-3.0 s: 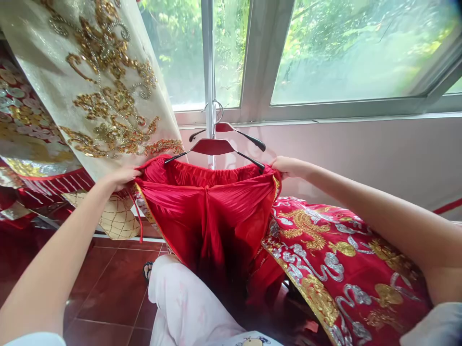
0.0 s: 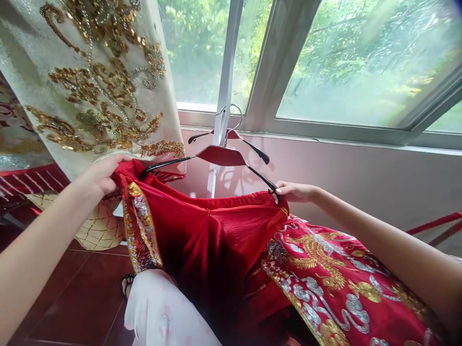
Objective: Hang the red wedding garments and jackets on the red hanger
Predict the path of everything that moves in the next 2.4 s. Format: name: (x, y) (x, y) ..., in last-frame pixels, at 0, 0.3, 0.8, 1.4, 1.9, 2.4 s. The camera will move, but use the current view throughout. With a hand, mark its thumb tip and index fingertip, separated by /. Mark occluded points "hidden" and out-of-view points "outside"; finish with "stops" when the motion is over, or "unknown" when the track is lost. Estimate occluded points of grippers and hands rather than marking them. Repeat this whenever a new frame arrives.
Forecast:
red embroidered drawstring skirt: (206, 245) (210, 241) (215, 245) (221, 235) (227, 228) (222, 231)
right hand: (268, 195)/(278, 201) (274, 193)/(282, 198) (280, 188)/(284, 198) (282, 181)/(282, 190) (297, 156)/(302, 154) (261, 210)/(266, 208)

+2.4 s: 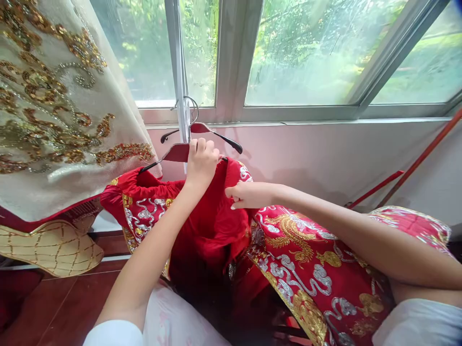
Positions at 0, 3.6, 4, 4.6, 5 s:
red embroidered drawstring skirt: (199, 231) (195, 233) (196, 235) (198, 238) (186, 240)
red hanger with black arms: (183, 153) (196, 152) stops
left hand: (220, 153)/(217, 158) (117, 200)/(115, 190) (126, 191)/(128, 177) unknown
right hand: (234, 202)/(239, 199) (230, 164)/(218, 155) (225, 165)/(210, 149) (227, 161)/(213, 148) (224, 165)/(209, 151)

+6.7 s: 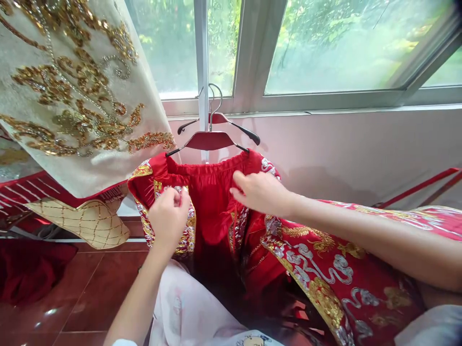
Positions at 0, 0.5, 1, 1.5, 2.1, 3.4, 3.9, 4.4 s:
red embroidered drawstring skirt: (211, 213) (212, 210) (211, 209) (208, 211) (217, 202) (214, 200) (218, 205) (209, 211)
left hand: (183, 187)/(181, 201) (195, 191)/(189, 193) (204, 206)/(209, 213) (230, 223)/(237, 227) (215, 208)/(212, 203) (204, 226)/(202, 228) (216, 209)/(206, 223) unknown
right hand: (236, 186)/(244, 179) (226, 205)/(229, 211) (221, 212)/(224, 216) (221, 219)/(220, 220) (218, 224)/(223, 225) (223, 219)/(227, 217) (227, 200)/(238, 207) (243, 174)/(244, 178)

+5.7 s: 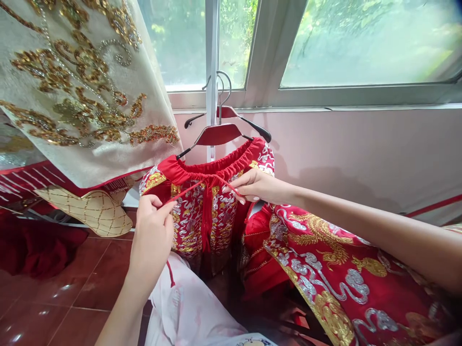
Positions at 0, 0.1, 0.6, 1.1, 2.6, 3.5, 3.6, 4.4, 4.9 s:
red embroidered drawstring skirt: (207, 211) (208, 212) (213, 212) (215, 215) (210, 211) (209, 206) (209, 204) stops
left hand: (171, 211)/(180, 205) (169, 203)/(176, 194) (226, 187)/(225, 190) (224, 194)/(222, 201) (195, 184)/(193, 182) (210, 222)/(207, 217) (212, 222)/(212, 220) (237, 244)/(230, 259) (241, 248)/(238, 263)
right hand: (235, 194)/(220, 195) (235, 196)/(220, 196) (234, 185)/(218, 180) (236, 189)/(223, 193) (238, 176)/(242, 179) (234, 186)/(231, 189) (235, 189)/(233, 194) (238, 244)/(250, 246) (244, 247)/(249, 250)

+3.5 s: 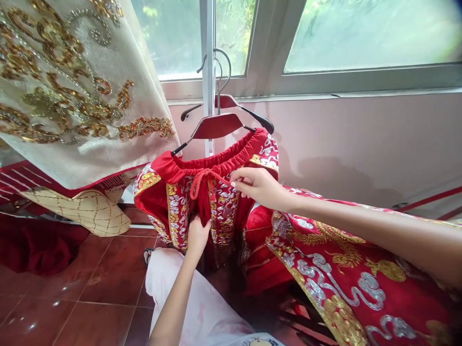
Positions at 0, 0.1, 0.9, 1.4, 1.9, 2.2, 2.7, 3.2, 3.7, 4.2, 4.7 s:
left hand: (209, 220)/(207, 214) (212, 220)/(212, 217) (238, 243)/(231, 258) (242, 247)/(239, 262) (240, 251)/(242, 262) (237, 252)/(234, 267) (226, 234)/(230, 246) (219, 228)/(225, 235) (198, 217)/(202, 207) (179, 172)/(175, 177) (178, 171)/(179, 173)
right hand: (235, 183)/(231, 187) (235, 186)/(233, 191) (239, 244)/(252, 246) (245, 247)/(250, 250) (239, 249)/(243, 253) (233, 225)/(236, 227) (227, 230)/(231, 239) (216, 194)/(218, 197) (238, 148)/(234, 153) (251, 149)/(251, 138) (257, 143)/(259, 136)

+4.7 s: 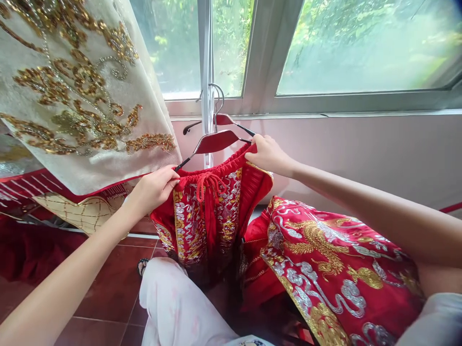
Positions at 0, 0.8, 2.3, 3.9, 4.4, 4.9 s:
left hand: (177, 181)/(178, 183) (169, 173)/(173, 171) (176, 189)/(178, 199) (170, 171)/(171, 170) unknown
right hand: (250, 158)/(251, 151) (257, 150)/(269, 140) (246, 147)/(243, 150) (258, 165)/(258, 157) (244, 145)/(252, 151) (253, 135)/(250, 134)

